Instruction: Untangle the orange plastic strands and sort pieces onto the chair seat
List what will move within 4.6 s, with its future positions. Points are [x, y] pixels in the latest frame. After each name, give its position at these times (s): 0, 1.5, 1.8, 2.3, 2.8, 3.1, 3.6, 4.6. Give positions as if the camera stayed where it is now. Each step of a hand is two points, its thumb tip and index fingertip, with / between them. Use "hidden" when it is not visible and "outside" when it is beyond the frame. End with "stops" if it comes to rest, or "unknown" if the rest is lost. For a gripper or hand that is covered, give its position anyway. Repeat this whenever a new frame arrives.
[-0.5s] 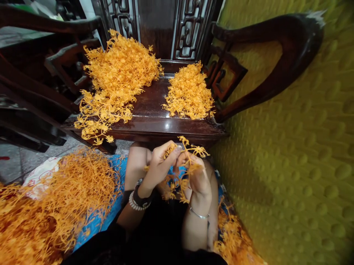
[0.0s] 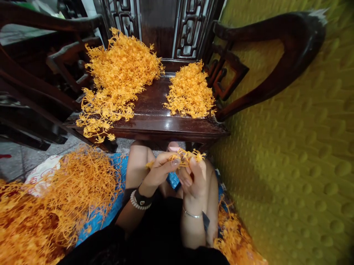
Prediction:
orange plastic branching strand: [187, 159] [197, 160] [192, 158] [181, 159] [177, 166] [179, 169] [181, 173] [172, 169]
handful of orange plastic florets: hidden [162, 152] [166, 153] [164, 156] [165, 161] [162, 163] [155, 165] hidden
left hand: [174, 155]/[171, 167] [166, 140]/[171, 141] [176, 147]/[177, 152] [176, 149]/[176, 157] [177, 157]/[172, 166] [176, 154]/[170, 171] [156, 146]/[159, 165] [176, 157]/[176, 166]
right hand: [195, 153]/[193, 174] [217, 148]/[201, 151] [223, 154]/[187, 137] [186, 148]/[180, 151] [177, 152]/[177, 164] [187, 151]/[184, 172] [213, 150]/[197, 168] [175, 153]/[174, 164]

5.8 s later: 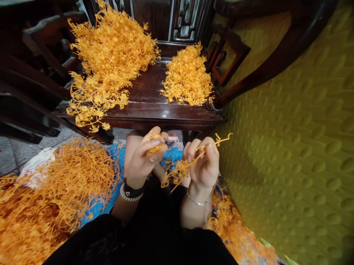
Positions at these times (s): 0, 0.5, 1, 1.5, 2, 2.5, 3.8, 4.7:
orange plastic branching strand: [192, 160] [190, 154] [191, 163] [197, 168] [206, 157] [213, 162] [206, 159] [189, 137]
handful of orange plastic florets: [155, 145] [171, 156] [160, 151] [150, 146] [180, 74] hidden hidden hidden
left hand: [161, 140]/[154, 142] [186, 155]/[183, 159] [189, 158]/[183, 164] [154, 138]/[158, 152] [192, 78]/[191, 81] [196, 74]/[200, 70] [194, 77]/[191, 80] [185, 131]/[182, 140]
right hand: [209, 141]/[200, 159] [205, 134]/[196, 147] [223, 134]/[212, 148] [216, 132]/[212, 147] [249, 131]/[231, 145] [267, 139]/[242, 152] [255, 134]/[235, 149] [207, 133]/[204, 123]

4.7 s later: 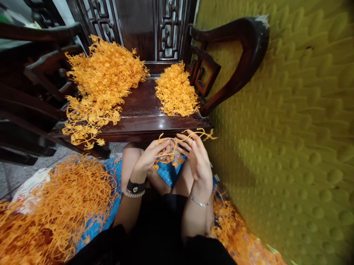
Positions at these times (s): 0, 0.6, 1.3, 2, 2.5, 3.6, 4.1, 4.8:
orange plastic branching strand: [177, 146] [173, 161] [174, 161] [176, 150] [184, 150] [181, 146] [188, 154] [175, 160]
left hand: [172, 140]/[171, 149] [156, 134]/[158, 134] [173, 162]/[176, 138] [152, 150]/[161, 140] [158, 141]/[165, 143] [168, 145]/[166, 152] [171, 144]/[170, 143] [156, 137]/[160, 134]
right hand: [191, 140]/[189, 131] [180, 176]/[178, 183] [179, 147]/[176, 145] [166, 150]/[181, 139] [190, 141]/[174, 141] [171, 144]/[169, 143] [183, 142]/[181, 153] [176, 146]/[171, 162]

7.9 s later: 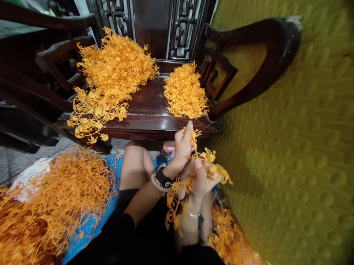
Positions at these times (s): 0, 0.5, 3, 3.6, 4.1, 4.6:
orange plastic branching strand: [198, 168] hidden [204, 178] [199, 181] [183, 173] [216, 199]
handful of orange plastic florets: [192, 138] [183, 85] hidden hidden hidden hidden
left hand: [194, 119]/[189, 138] [188, 78]/[181, 94] [142, 144]/[152, 133] [172, 157]/[165, 172] [148, 136]/[155, 150] [96, 129]/[104, 140]

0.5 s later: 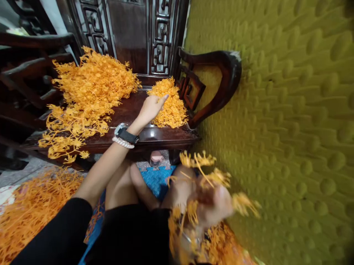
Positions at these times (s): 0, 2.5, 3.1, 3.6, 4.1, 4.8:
orange plastic branching strand: hidden [183, 186] [178, 190] [163, 184] [197, 205] [162, 154]
left hand: [165, 94]/[161, 107] [119, 161]/[130, 149] [152, 170]/[148, 185] [127, 151]/[136, 164] [71, 149]/[80, 159] [164, 158]/[164, 160]

